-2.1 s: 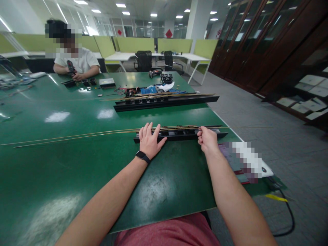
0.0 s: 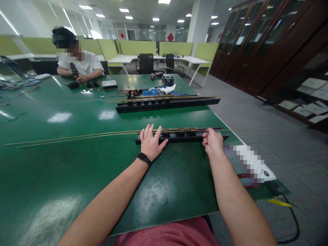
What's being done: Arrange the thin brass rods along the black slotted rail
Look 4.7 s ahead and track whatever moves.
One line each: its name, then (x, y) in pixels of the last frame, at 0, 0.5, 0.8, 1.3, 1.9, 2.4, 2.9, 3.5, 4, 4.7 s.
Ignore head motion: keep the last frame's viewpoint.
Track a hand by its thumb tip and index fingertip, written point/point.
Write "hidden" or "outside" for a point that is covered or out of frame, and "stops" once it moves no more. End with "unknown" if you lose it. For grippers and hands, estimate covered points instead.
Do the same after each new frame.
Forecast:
thin brass rod: (184, 129) (177, 129) (178, 129) (180, 129) (180, 129) (179, 129) (177, 129) (179, 129) (178, 129) (176, 129)
right hand: (207, 129)/(207, 131) (199, 129)/(200, 132) (200, 128)/(201, 132) (201, 129)/(201, 132) (201, 129)/(202, 132) (201, 129)/(202, 132) (199, 129)/(201, 132) (201, 129)/(201, 132) (200, 128)/(201, 132) (198, 128)/(199, 132)

